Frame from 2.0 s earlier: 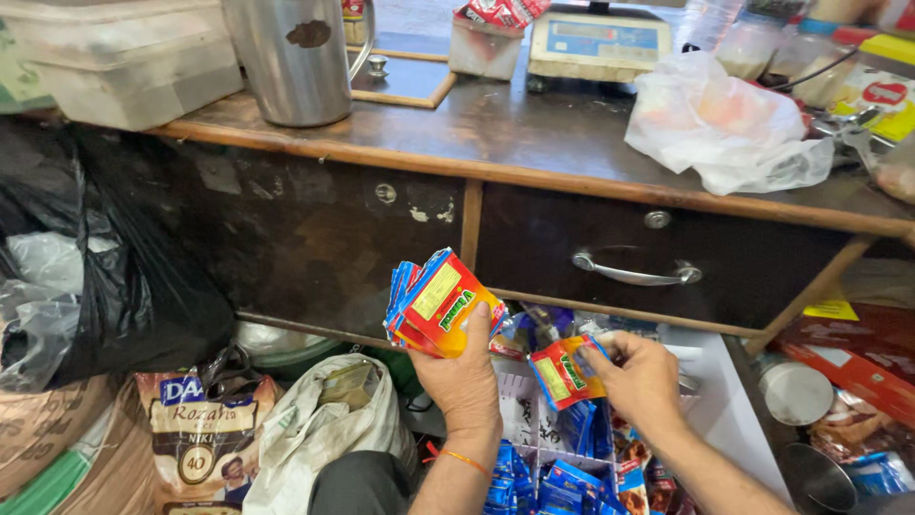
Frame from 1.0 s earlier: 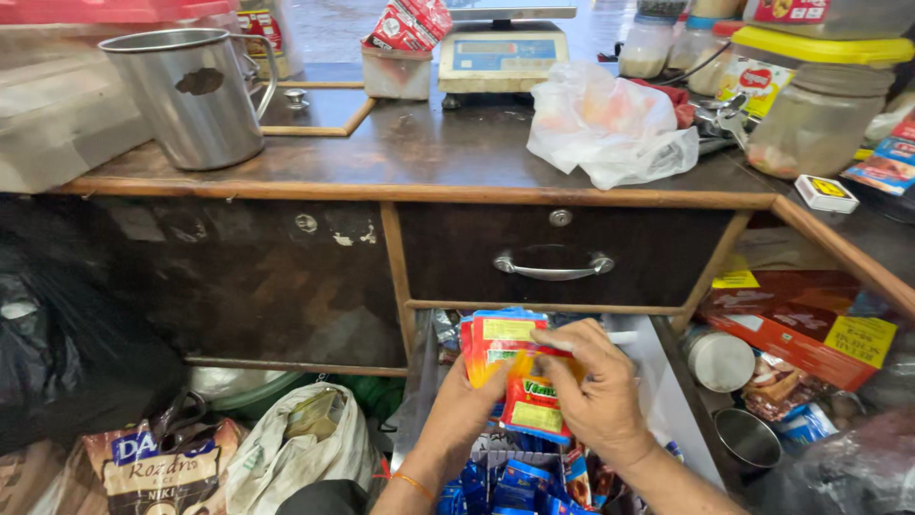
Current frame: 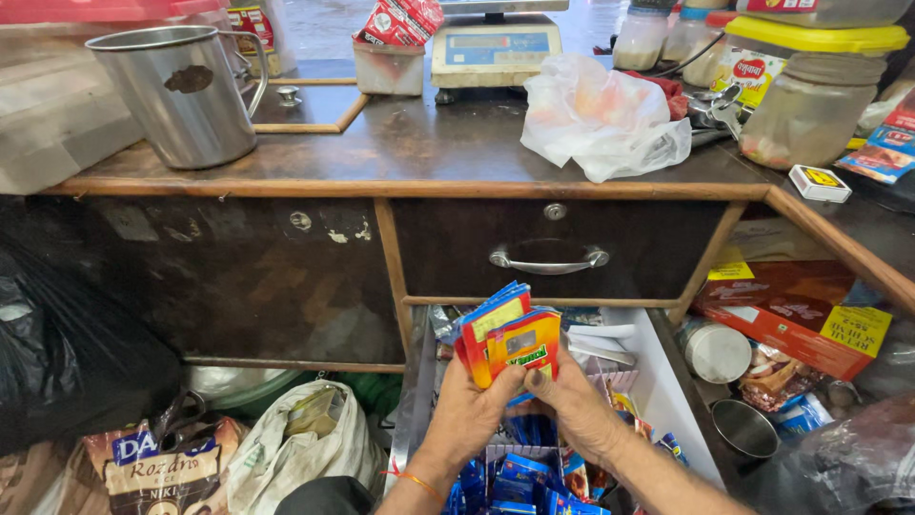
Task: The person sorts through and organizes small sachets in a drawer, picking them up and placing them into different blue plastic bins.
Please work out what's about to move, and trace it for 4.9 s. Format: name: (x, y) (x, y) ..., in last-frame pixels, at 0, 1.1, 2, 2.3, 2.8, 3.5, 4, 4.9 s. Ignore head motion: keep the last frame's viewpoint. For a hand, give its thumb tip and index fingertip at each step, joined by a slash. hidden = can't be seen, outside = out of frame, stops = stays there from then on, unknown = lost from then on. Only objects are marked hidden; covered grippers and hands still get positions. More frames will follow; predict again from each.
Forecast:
stack of red and yellow sachets: (500, 332) (507, 351) (555, 345) (538, 353) (466, 356) (478, 398) (467, 412) (455, 409)
red and yellow sachet strip: (525, 348) (538, 379) (566, 363) (548, 364) hidden hidden hidden hidden
left hand: (522, 366)/(516, 333) (511, 356)/(476, 327) (565, 396)/(495, 322) (559, 413)/(520, 331) (468, 410)/(437, 339) (471, 453)/(447, 367) (453, 473)/(435, 379) (429, 422)/(437, 382)
right hand: (533, 368)/(521, 334) (508, 408)/(503, 370) (540, 367)/(532, 340) (532, 383)/(523, 355) (471, 395)/(455, 342) (478, 421)/(452, 372) (463, 426)/(443, 384) (467, 441)/(445, 361)

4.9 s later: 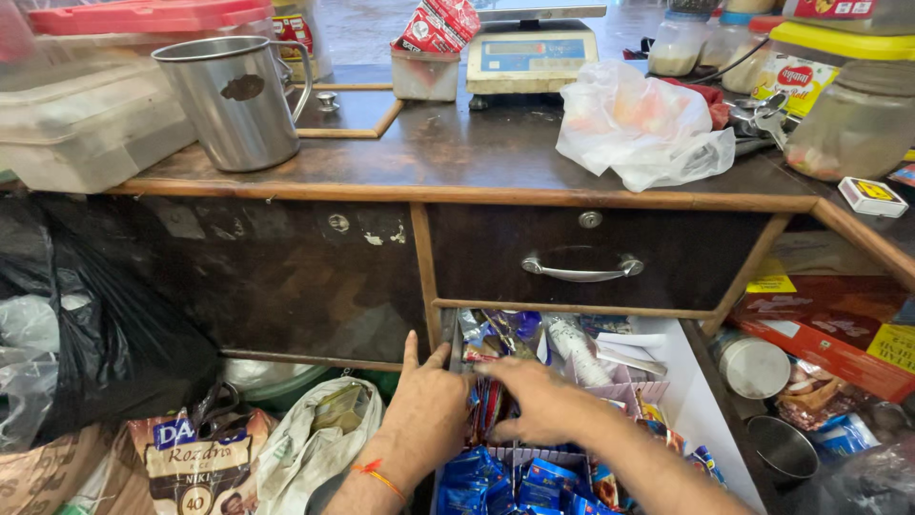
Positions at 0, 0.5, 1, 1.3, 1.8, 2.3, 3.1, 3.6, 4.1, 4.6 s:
small blue sachet: hidden hidden hidden hidden (554, 418) (554, 418) (569, 410) (558, 398) (569, 374) (539, 406)
left hand: (460, 420)/(469, 381) (462, 435)/(475, 383) (462, 416)/(464, 390) (477, 421)/(470, 340) (500, 416)/(494, 346) (502, 409)/(506, 407) (530, 392)/(530, 395) (515, 413)/(525, 414) (516, 404)/(522, 373) (523, 406)/(519, 375)
right hand: (498, 442)/(476, 360) (499, 450)/(500, 351) (506, 441)/(488, 372) (504, 438)/(485, 376) (531, 378)/(510, 347) (572, 384)/(574, 379) (579, 397)/(578, 385) (575, 395)/(585, 393) (587, 371)/(597, 374) (550, 416)/(561, 417)

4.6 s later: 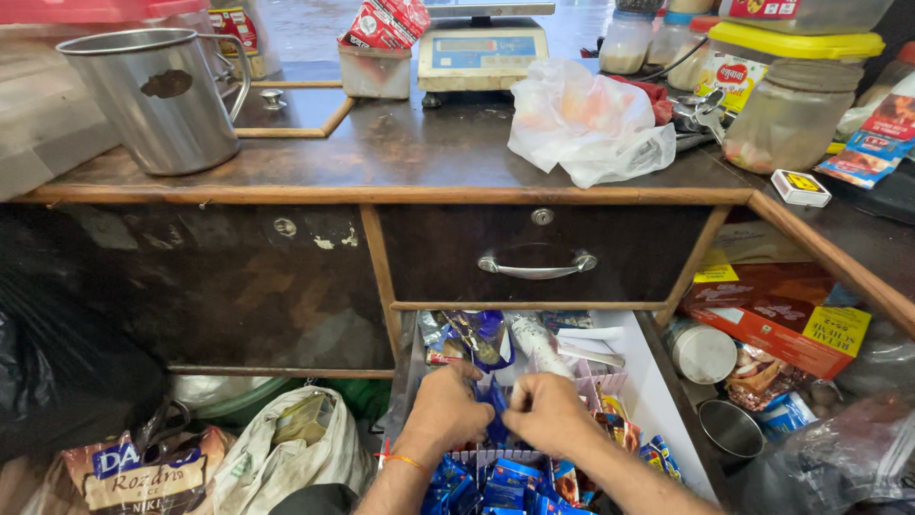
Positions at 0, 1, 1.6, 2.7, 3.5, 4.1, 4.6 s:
left hand: (481, 409)/(477, 377) (478, 412)/(486, 392) (480, 413)/(485, 399) (473, 409)/(483, 398) (472, 410)/(482, 395) (479, 382)/(477, 378) (475, 413)/(482, 406)
right hand: (509, 416)/(520, 416) (546, 384)/(540, 379) (530, 423)/(546, 414) (537, 425)/(535, 424) (519, 424)/(509, 423) (503, 438)/(492, 415) (514, 467)/(514, 463)

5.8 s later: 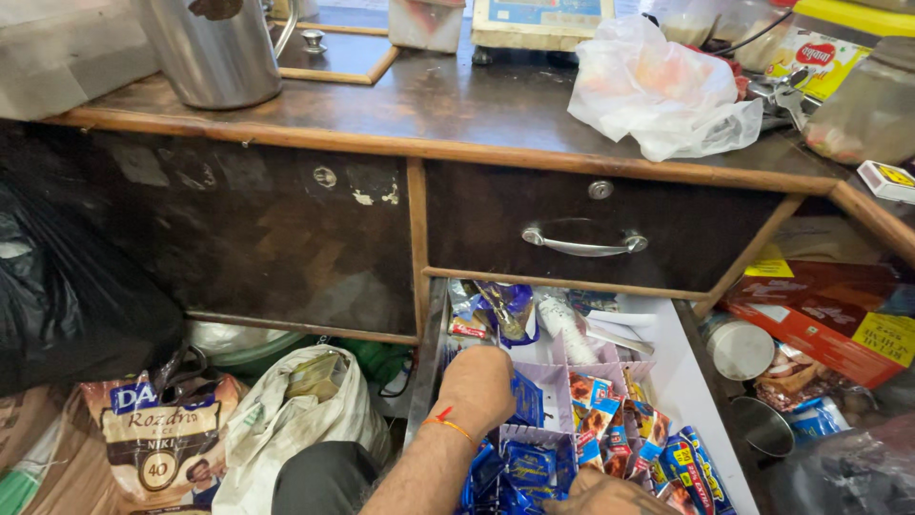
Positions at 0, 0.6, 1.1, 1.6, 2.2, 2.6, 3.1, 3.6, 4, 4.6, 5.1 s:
small blue sachet: (532, 468) hidden hidden (553, 379) (554, 359) (554, 348) (539, 356) (526, 388) (524, 396) (524, 396) hidden
small blue sachet: hidden hidden hidden hidden (530, 446) (530, 446) (530, 446) (530, 446) (530, 446) (560, 380) (526, 388)
left hand: (499, 389)/(499, 385) (496, 388)/(502, 377) (493, 388)/(499, 381) (495, 387)/(501, 385) (548, 386)/(527, 341) (538, 351)/(531, 345) (521, 337)/(517, 341) (511, 384)/(516, 364) (501, 355)/(506, 340) (508, 359)/(520, 346) (516, 365)/(524, 352)
right hand: (561, 514)/(545, 505) (506, 455)/(503, 446) (543, 445)/(542, 440) (573, 378)/(581, 371) (572, 361)/(573, 358) (580, 347)/(580, 341) (556, 386)/(558, 362) (542, 411)/(536, 386) (554, 439)/(551, 422) (580, 374)/(583, 365) (533, 408)/(528, 386)

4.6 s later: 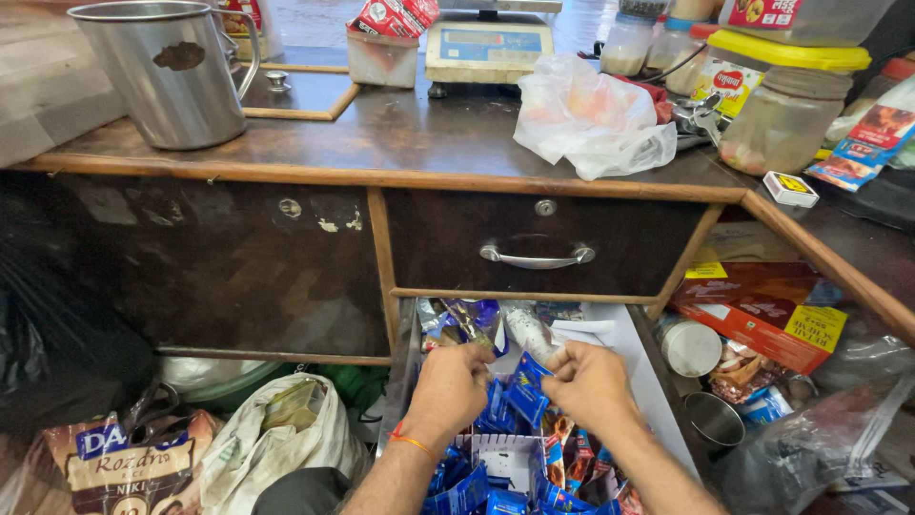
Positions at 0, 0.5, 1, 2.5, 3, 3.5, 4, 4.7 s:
small blue sachet: (528, 389) (496, 399) hidden hidden hidden hidden hidden hidden
strip of blue sachets: (508, 504) (508, 504) (508, 504) outside (562, 478) (632, 466) (637, 460) (576, 407)
left hand: (478, 372)/(488, 360) (485, 378)/(492, 365) (484, 379)/(490, 365) (489, 376)/(492, 363) (491, 376)/(494, 362) (495, 377)/(496, 362) (512, 378)/(512, 363) (561, 392)/(563, 374)
right hand: (547, 383)/(550, 374) (504, 419)/(498, 398) (497, 424)/(498, 389) outside/(500, 501) (581, 507)/(542, 487) (620, 487)/(613, 459) (636, 484)/(633, 453) (561, 371)/(561, 383)

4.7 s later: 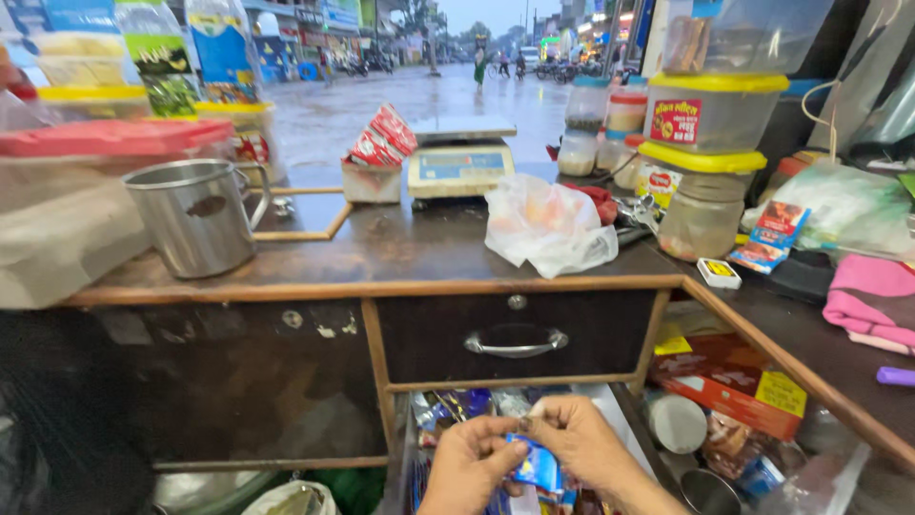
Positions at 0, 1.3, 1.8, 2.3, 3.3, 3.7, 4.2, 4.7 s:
strip of blue sachets: (536, 463) (508, 458) (507, 472) (505, 470) (490, 444) (472, 443) (473, 454) (484, 460)
small blue sachet: hidden hidden hidden hidden outside outside (515, 456) (482, 440)
left hand: (524, 449)/(526, 431) (496, 438)/(494, 443) (493, 449)/(490, 449) (490, 447)/(489, 451) (491, 437)/(492, 429) (473, 432)/(479, 429) (476, 439)/(484, 434) (489, 436)/(495, 428)
right hand: (522, 428)/(524, 440) (512, 444)/(509, 445) (505, 456)/(509, 464) (504, 455)/(500, 456) (498, 433)/(506, 438) outside (523, 459)/(524, 463) (494, 452)/(509, 459)

